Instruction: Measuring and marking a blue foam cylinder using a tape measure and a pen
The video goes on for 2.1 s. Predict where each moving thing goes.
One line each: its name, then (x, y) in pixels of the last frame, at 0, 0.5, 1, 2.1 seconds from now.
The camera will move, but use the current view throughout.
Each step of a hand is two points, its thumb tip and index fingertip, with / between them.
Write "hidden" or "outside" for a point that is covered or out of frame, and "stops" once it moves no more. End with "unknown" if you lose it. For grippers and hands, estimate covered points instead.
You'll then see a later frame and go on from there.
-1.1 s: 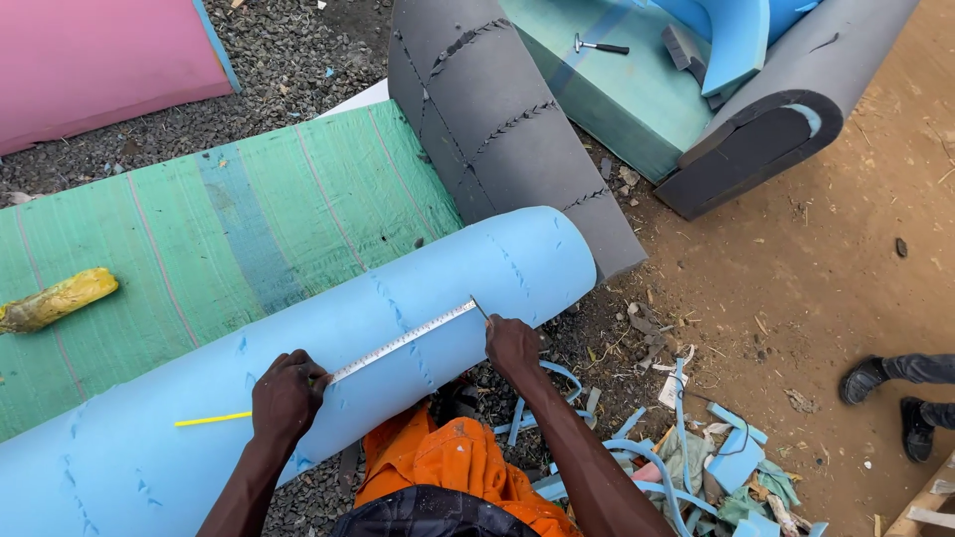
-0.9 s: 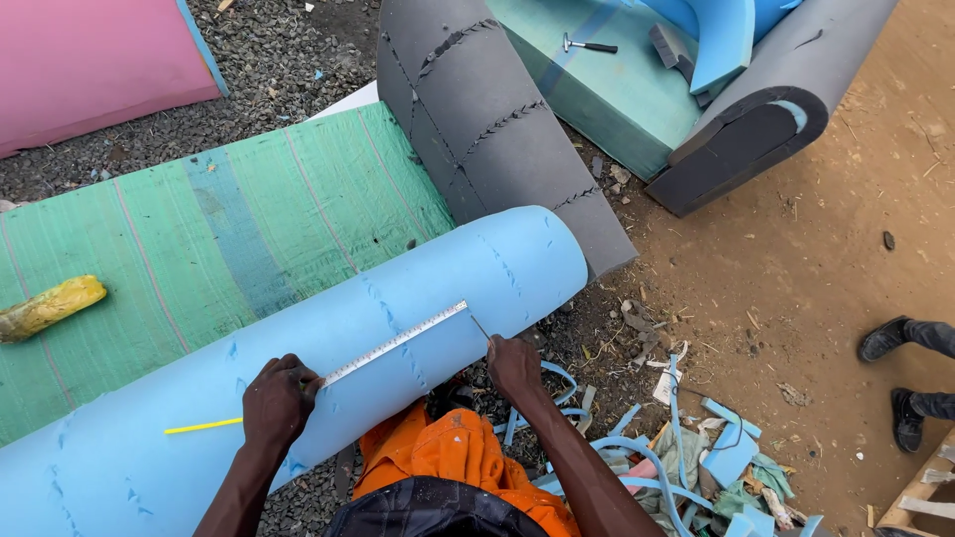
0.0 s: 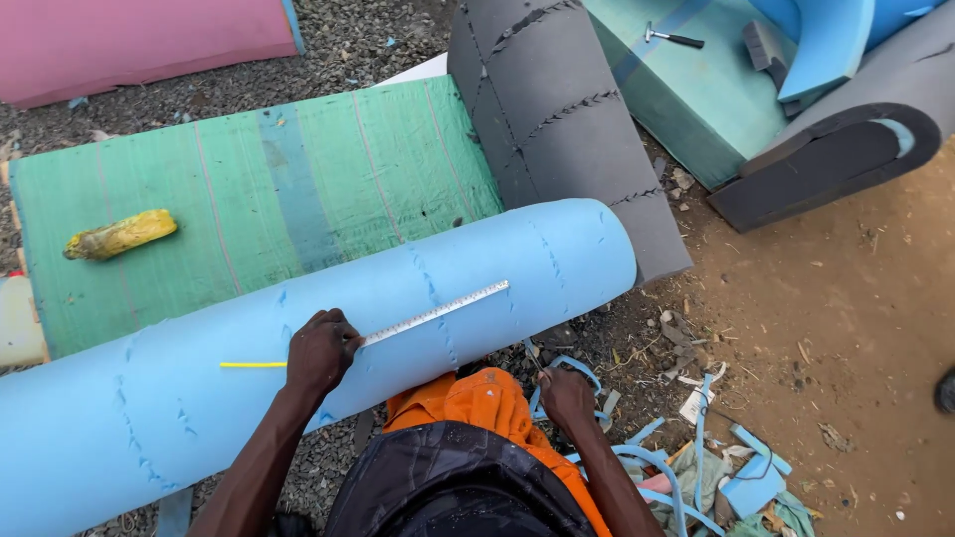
tape measure with white blade and yellow strap: (358, 345) (500, 291) (502, 293) (266, 400)
thin dark pen: (534, 359) (558, 373) (584, 429) (503, 318)
left hand: (363, 338)/(358, 346) (496, 288)/(490, 294) (492, 287)/(495, 296) (259, 396)/(259, 406)
right hand: (543, 369)/(545, 396) (565, 384)/(562, 388) (588, 443)/(574, 451) (508, 331)/(506, 336)

